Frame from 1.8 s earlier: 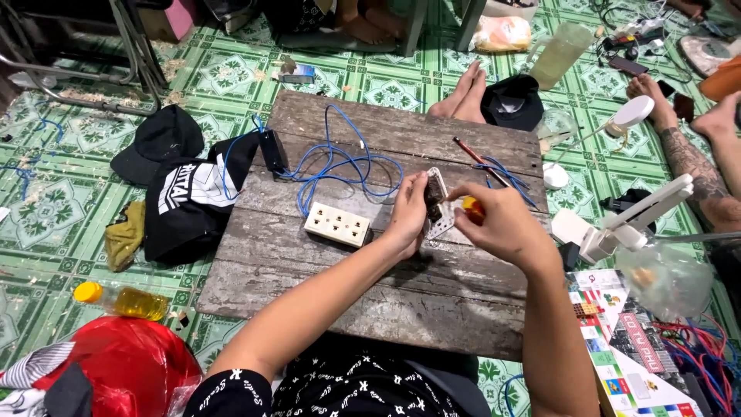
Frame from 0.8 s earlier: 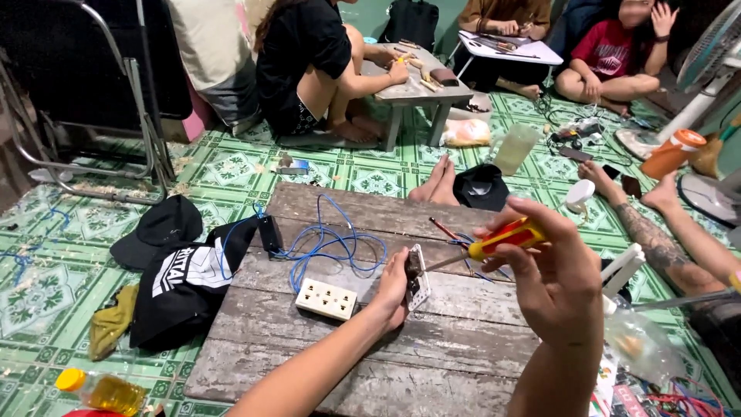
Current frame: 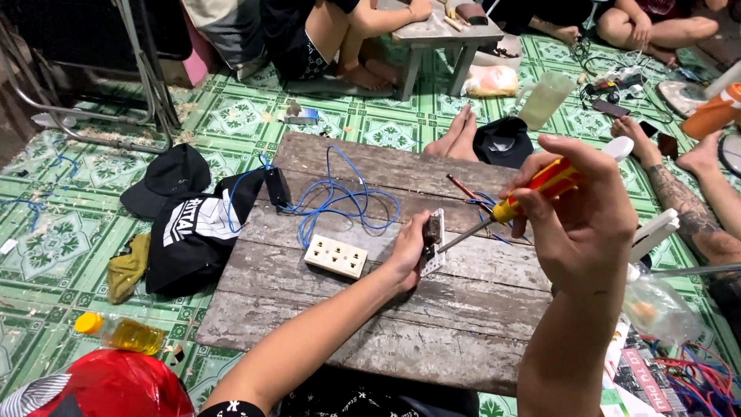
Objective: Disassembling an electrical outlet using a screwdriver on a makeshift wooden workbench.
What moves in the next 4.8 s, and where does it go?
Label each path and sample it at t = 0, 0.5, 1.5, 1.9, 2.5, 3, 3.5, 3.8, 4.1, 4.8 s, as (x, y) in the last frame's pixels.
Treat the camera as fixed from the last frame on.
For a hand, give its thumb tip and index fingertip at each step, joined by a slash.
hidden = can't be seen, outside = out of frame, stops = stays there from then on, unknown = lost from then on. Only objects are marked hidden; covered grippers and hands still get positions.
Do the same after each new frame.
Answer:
white outlet plate with dark back: (433, 241) (433, 241) (437, 254) (438, 258) (438, 259) (438, 258) (439, 258) (437, 256) (435, 254) (422, 249)
red and yellow screwdriver: (507, 208) (482, 203) (476, 214) (474, 213) (473, 213) (475, 215) (468, 216) (462, 216) (454, 220) (417, 204)
left hand: (427, 213)/(435, 230) (426, 210)/(436, 215) (448, 219)/(456, 237) (448, 219)/(458, 241) (448, 221)/(459, 239) (449, 221)/(455, 241) (450, 222)/(457, 238) (446, 220)/(453, 238) (444, 216)/(456, 230) (423, 207)/(434, 223)
right hand: (522, 187)/(544, 145) (490, 181)/(499, 143) (499, 189)/(496, 164) (496, 188)/(492, 163) (495, 184)/(489, 163) (497, 188)/(492, 165) (490, 194)/(480, 170) (476, 199)/(480, 152) (479, 192)/(472, 156) (423, 235)/(412, 221)

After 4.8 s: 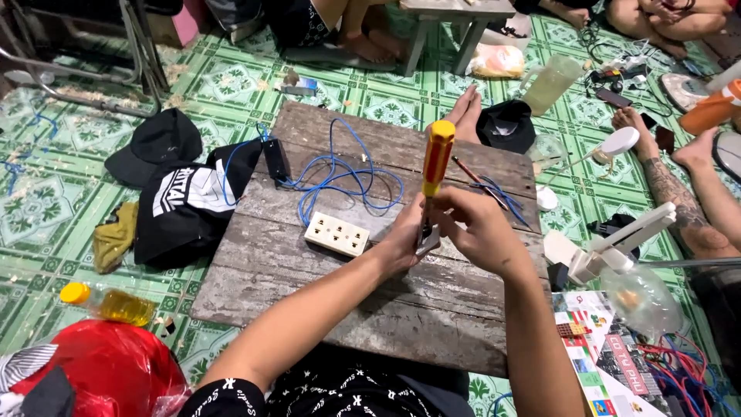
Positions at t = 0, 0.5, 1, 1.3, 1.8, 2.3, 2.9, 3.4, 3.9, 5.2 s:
white outlet plate with dark back: (428, 232) (437, 218) (435, 233) (435, 230) (432, 226) (430, 223) (424, 215) (433, 227) (440, 226) (441, 228)
red and yellow screwdriver: (432, 185) (414, 367) (427, 361) (426, 363) (416, 329) (403, 329) (481, 280) (501, 288) (491, 273) (491, 273)
left hand: (432, 189)/(443, 206) (442, 207)/(451, 228) (432, 203)/(441, 220) (432, 199)/(442, 220) (428, 192)/(441, 213) (426, 188)/(440, 210) (419, 181)/(436, 201) (428, 193)/(444, 218) (419, 199)/(428, 213) (420, 198)/(422, 204)
right hand: (434, 218)/(424, 203) (418, 253)/(411, 267) (421, 318)/(412, 320) (426, 328)/(411, 329) (421, 353)/(417, 331) (419, 338)/(411, 315) (488, 302)/(489, 275) (457, 257)/(449, 240) (429, 261)/(427, 256) (449, 243)/(446, 236)

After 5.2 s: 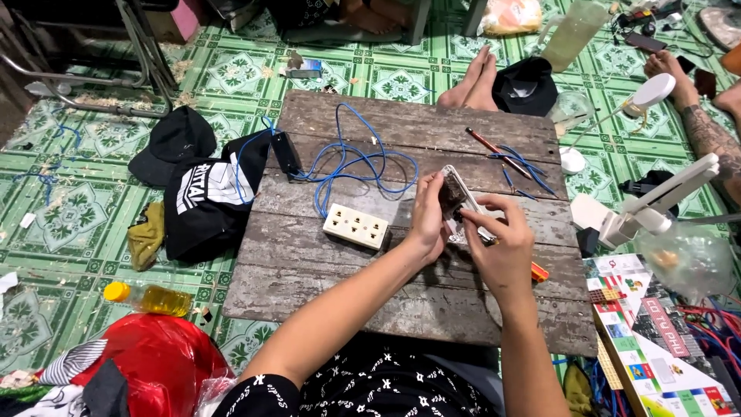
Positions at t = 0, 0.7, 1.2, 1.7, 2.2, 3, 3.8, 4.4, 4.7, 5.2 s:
red and yellow screwdriver: (515, 255) (515, 255) (502, 246) (549, 217) (597, 213) (580, 211) (560, 208) (552, 208) stops
left hand: (433, 173)/(437, 180) (442, 177)/(449, 190) (435, 178)/(443, 188) (437, 175)/(441, 188) (444, 178)/(450, 173) (455, 182)/(467, 179) (455, 183)/(466, 182) (451, 183)/(459, 180) stops
right hand: (466, 218)/(462, 211) (472, 220)/(465, 211) (519, 277)/(521, 254) (569, 221)/(561, 207) (673, 220)/(655, 198) (650, 219)/(634, 197) (609, 216)/(654, 184) (616, 216)/(649, 176) (624, 218)/(658, 180) (613, 214)/(660, 182)

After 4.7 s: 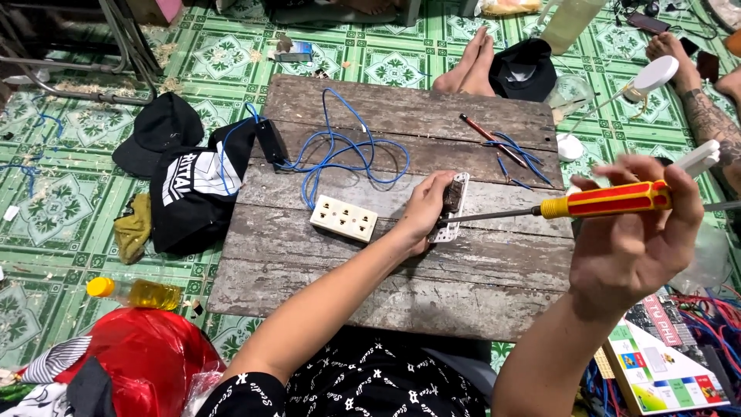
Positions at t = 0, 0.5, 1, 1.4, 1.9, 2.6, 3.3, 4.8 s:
red and yellow screwdriver: (555, 208) (554, 207) (560, 216) (558, 221) (560, 228) (555, 235) (559, 236) (580, 257)
right hand: (629, 213)/(666, 172) (617, 208)/(668, 174) (610, 216)/(686, 185) (612, 223)/(672, 192) (613, 244)/(672, 210) (615, 253)/(681, 226) (599, 252)/(652, 236) (643, 279)/(694, 265)

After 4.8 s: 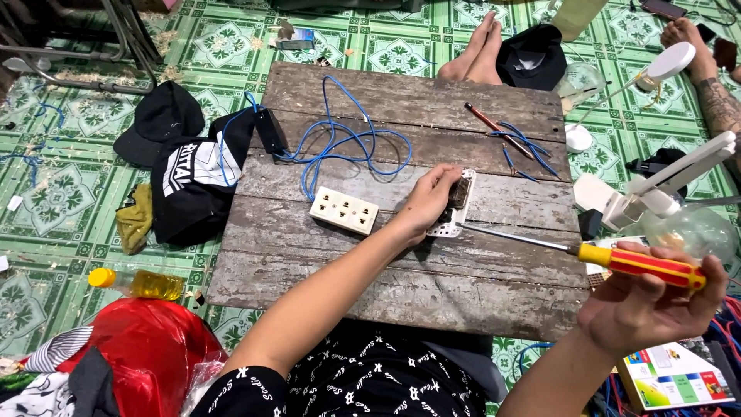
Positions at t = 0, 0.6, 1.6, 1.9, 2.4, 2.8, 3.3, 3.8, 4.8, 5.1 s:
red and yellow screwdriver: (588, 253) (594, 241) (582, 264) (575, 271) (574, 275) (569, 273) (557, 268) (569, 262) (552, 247) (544, 248)
left hand: (458, 170)/(465, 174) (467, 169)/(461, 160) (467, 173)/(479, 168) (467, 175)/(475, 167) (464, 172)/(467, 172) (458, 169)/(461, 166) (454, 166)/(457, 161) stops
right hand: (654, 276)/(710, 262) (652, 264)/(699, 261) (635, 298)/(706, 301) (626, 310)/(687, 314) (625, 310)/(712, 321) (624, 319)/(701, 322) (617, 323)/(690, 303) (643, 310)/(705, 297) (597, 276)/(679, 254) (584, 281)/(666, 276)

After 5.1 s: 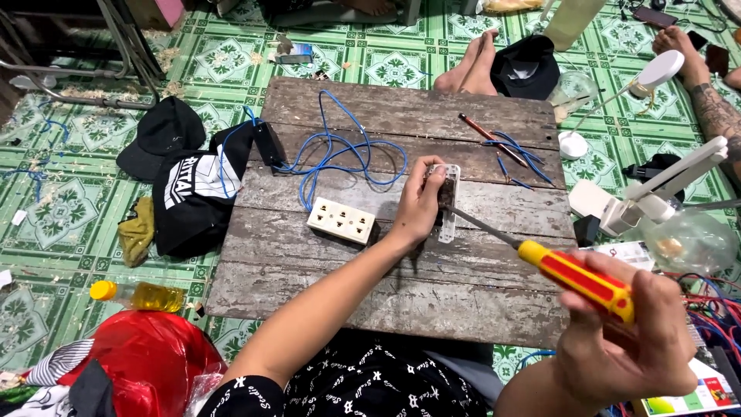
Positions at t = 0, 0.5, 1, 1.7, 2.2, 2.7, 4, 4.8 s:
red and yellow screwdriver: (533, 251) (539, 246) (538, 247) (540, 245) (545, 243) (548, 247) (540, 256) (546, 258)
right hand: (573, 283)/(650, 276) (586, 275)/(648, 257) (577, 277)/(618, 272) (606, 277)/(648, 256) (621, 293)/(653, 265) (620, 310)/(651, 278) (593, 322)/(624, 303) (633, 311)/(656, 297)

